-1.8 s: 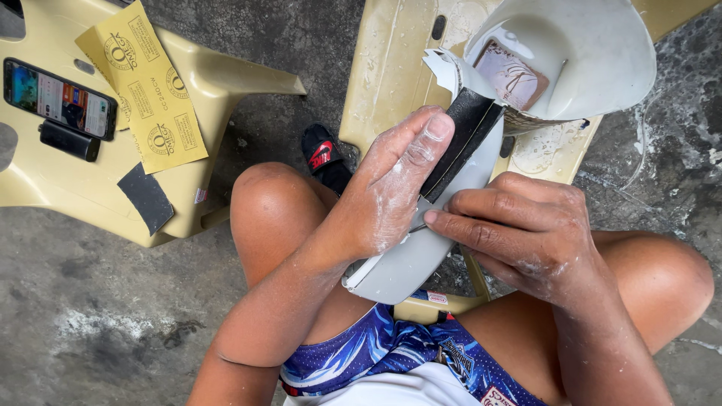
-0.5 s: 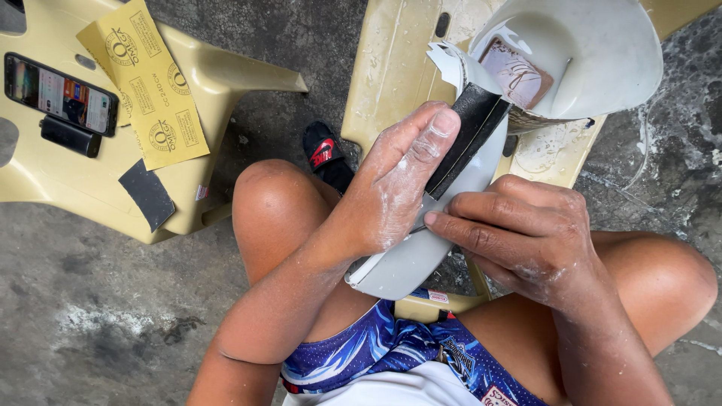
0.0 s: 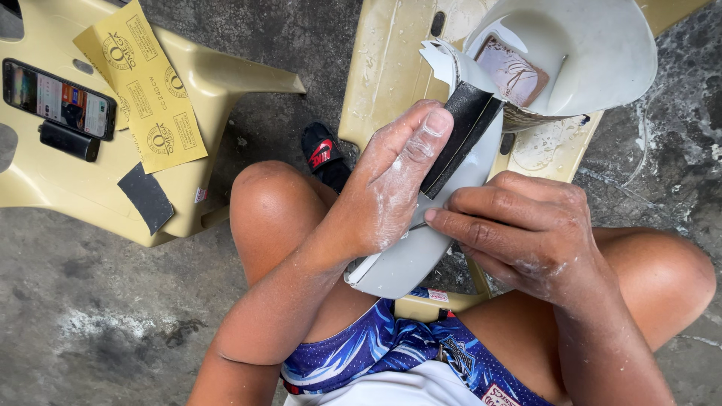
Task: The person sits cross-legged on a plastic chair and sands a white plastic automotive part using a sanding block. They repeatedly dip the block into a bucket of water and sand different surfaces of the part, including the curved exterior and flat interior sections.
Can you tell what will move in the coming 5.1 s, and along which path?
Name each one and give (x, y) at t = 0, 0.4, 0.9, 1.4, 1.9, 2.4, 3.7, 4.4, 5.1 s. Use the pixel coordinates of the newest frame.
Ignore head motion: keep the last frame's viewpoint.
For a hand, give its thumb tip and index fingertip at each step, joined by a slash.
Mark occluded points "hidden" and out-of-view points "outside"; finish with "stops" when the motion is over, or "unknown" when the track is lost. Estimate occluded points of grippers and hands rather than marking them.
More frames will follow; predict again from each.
light grey plastic mirror cover: (435, 203) (435, 201) (435, 198) (434, 197) (432, 195) (430, 194) (374, 137) (417, 135) (414, 113)
small folded black sandpaper: (463, 135) (464, 135) (467, 131) (466, 131) (463, 128) (459, 124) (356, 77) (413, 69) (431, 111)
yellow-handled screwdriver: (420, 227) (420, 226) hidden hidden hidden hidden (479, 140) (515, 163) (515, 163)
left hand: (440, 117)/(465, 137) (443, 115)/(460, 144) (442, 115)/(467, 142) (445, 112)/(462, 145) (441, 114)/(462, 131) (438, 109)/(459, 135) (328, 61)/(376, 73) (384, 66)/(407, 60) (391, 120)/(430, 116)
right hand: (461, 237)/(434, 216) (453, 240)/(430, 217) (460, 239)/(428, 217) (458, 241)/(428, 220) (457, 240)/(433, 213) (454, 237)/(428, 209) (483, 132)/(490, 115) (399, 212)/(412, 167) (422, 152)/(464, 104)

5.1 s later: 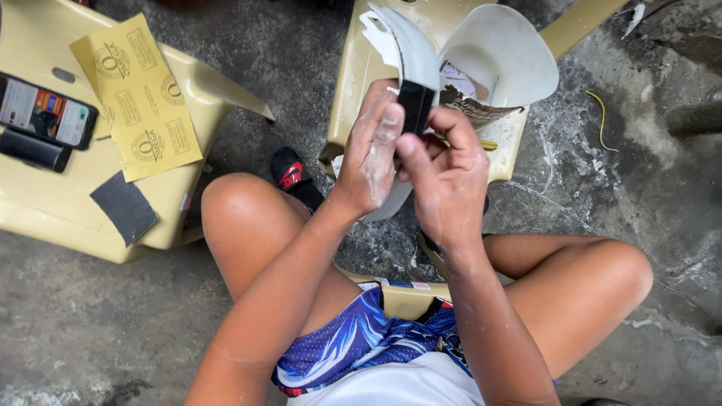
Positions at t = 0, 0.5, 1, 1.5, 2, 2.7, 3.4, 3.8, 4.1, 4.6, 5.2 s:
light grey plastic mirror cover: (404, 107) (410, 129) (410, 102) (414, 117) (428, 143) (403, 128) (456, 148) (413, 111) (417, 88) (433, 83) (442, 106)
small folded black sandpaper: (415, 107) (430, 69) (415, 120) (423, 117) (441, 46) (414, 125) (434, 47) (463, 91) (473, 74) (496, 29) (484, 39)
left hand: (390, 109)/(412, 113) (385, 100)/(410, 80) (385, 101)/(397, 124) (388, 113)/(407, 130) (416, 137)/(429, 144) (379, 100)/(395, 124) (437, 179)/(434, 182) (376, 130)/(394, 139) (361, 113)/(399, 97) (419, 115)/(419, 91) (456, 137)/(431, 138)
right hand: (412, 139)/(439, 102) (428, 76)/(447, 88) (409, 128)/(432, 144) (418, 135)/(435, 153) (448, 57)/(467, 78) (409, 146)/(425, 165) (438, 58)/(456, 68) (448, 93)/(444, 75) (413, 84)/(410, 71) (494, 39)/(506, 14) (485, 48)/(487, 47)

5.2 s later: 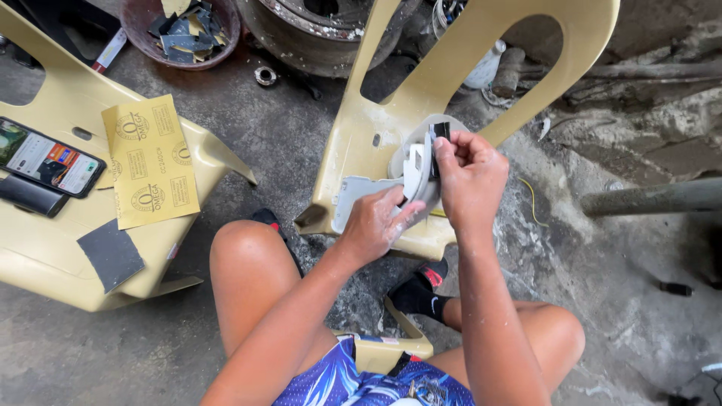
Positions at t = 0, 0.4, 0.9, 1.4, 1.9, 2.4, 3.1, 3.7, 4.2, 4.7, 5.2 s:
light grey plastic mirror cover: (408, 180) (411, 177) (404, 169) (384, 176) (334, 161) (332, 186) (329, 184) (370, 222) (400, 222) (390, 223) (349, 226)
small folded black sandpaper: (439, 135) (440, 126) (417, 152) (373, 209) (397, 248) (436, 212) (413, 207) (439, 214) (465, 215) (415, 254) (391, 299)
left hand: (420, 206)/(400, 205) (423, 206)/(405, 202) (387, 175)/(403, 176) (351, 143)/(375, 140) (260, 118)/(283, 102) (300, 179)/(314, 162) (263, 195)/(278, 154) (292, 165)/(339, 168) (356, 260)/(302, 221) (396, 276)/(379, 215) (314, 199)/(348, 197)
right hand: (439, 142)/(441, 141) (436, 131)/(440, 131) (413, 161)/(422, 153) (375, 222)/(379, 213) (395, 237)/(398, 234) (430, 209)/(439, 211) (415, 210)/(420, 210) (446, 210)/(424, 192) (463, 218)/(456, 200) (420, 247)/(421, 237) (386, 288)/(397, 282)

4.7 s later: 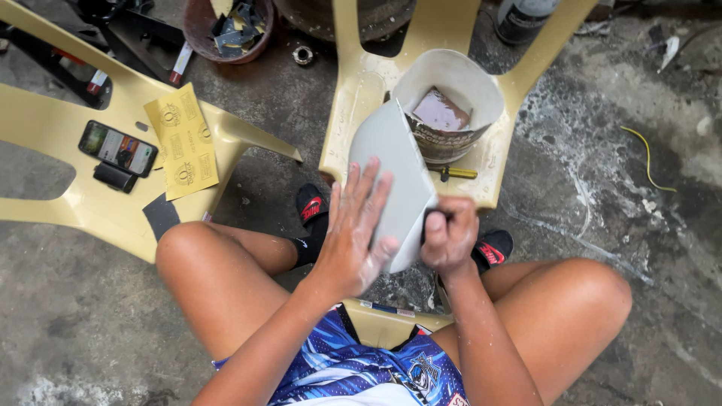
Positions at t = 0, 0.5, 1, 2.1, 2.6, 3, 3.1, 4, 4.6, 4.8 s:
light grey plastic mirror cover: (395, 186) (353, 192) (307, 99) (395, 125) (416, 174) (425, 191) (433, 188) (427, 197) (434, 199) (443, 192)
small folded black sandpaper: (430, 220) (395, 267) (478, 186) (482, 108) (486, 153) (522, 147) (495, 173) (482, 167) (485, 169) (469, 174)
left hand: (396, 242)/(381, 178) (313, 165)/(365, 164) (281, 67)/(366, 56) (317, 120)/(388, 111) (378, 172)/(338, 133) (420, 239)/(414, 215) (430, 235)/(416, 218) (437, 240)/(427, 225) (446, 245)/(431, 234) (460, 242)/(443, 231)
right hand: (433, 212)/(439, 202) (390, 255)/(401, 249) (481, 177)/(495, 172) (487, 97)/(484, 88) (486, 135)/(476, 133) (525, 152)/(522, 135) (503, 186)/(500, 166) (475, 206)/(469, 188) (485, 197)/(478, 181) (469, 201)/(452, 185)

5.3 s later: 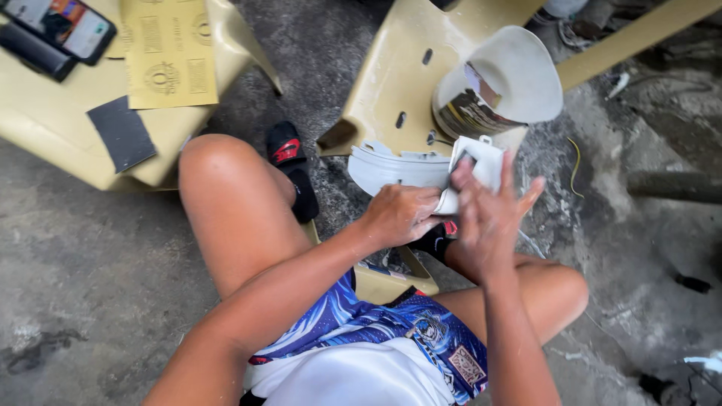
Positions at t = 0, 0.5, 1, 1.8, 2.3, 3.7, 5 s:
light grey plastic mirror cover: (442, 173) (435, 174) (433, 142) (414, 163) (415, 152) (413, 27) (434, 40)
small folded black sandpaper: (464, 166) (459, 156) (440, 169) (482, 132) (484, 150) hidden (480, 74)
black and yellow sandpaper block: hidden hidden hidden hidden hidden (522, 82) (545, 94)
left hand: (444, 224)/(435, 209) (432, 223)/(430, 208) (413, 200)/(428, 176) (406, 215)/(413, 205) (411, 202)/(409, 188) (412, 87)/(406, 66) (431, 96)/(427, 67)
right hand: (473, 187)/(466, 168) (463, 183)/(453, 164) (454, 192)/(444, 166) (458, 174)/(450, 160) (457, 192)/(450, 168) (528, 101)/(522, 89) (571, 85)/(564, 82)

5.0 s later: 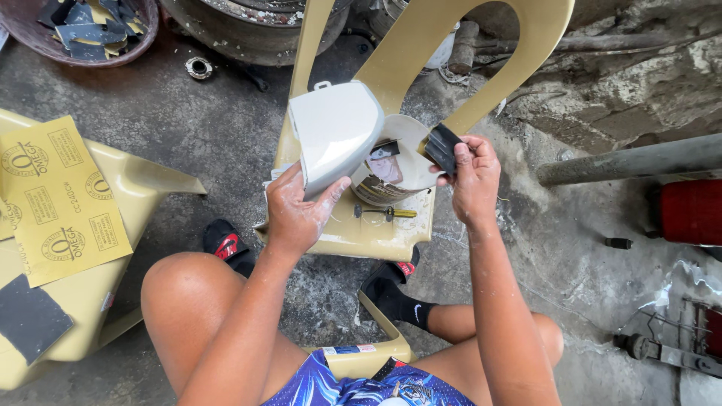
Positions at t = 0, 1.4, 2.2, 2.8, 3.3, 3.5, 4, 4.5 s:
light grey plastic mirror cover: (333, 135) (345, 208) (360, 215) (363, 220) (368, 217) (365, 221) stops
black and yellow sandpaper block: (442, 148) (390, 203) (404, 210) (407, 219) (389, 242) (408, 221) stops
left hand: (346, 181)/(334, 158) (366, 254)/(367, 241) (372, 257)/(367, 240) (373, 261)/(361, 251) (375, 261)/(362, 252) (379, 260)/(354, 259) (367, 270)/(364, 258) (379, 266)/(369, 256)
right hand: (459, 138)/(454, 135) (378, 233)/(371, 186) (406, 228)/(405, 197) (420, 241)/(417, 222) (407, 259)/(391, 230) (411, 251)/(398, 217) (400, 262)/(380, 236) (420, 241)/(406, 215)

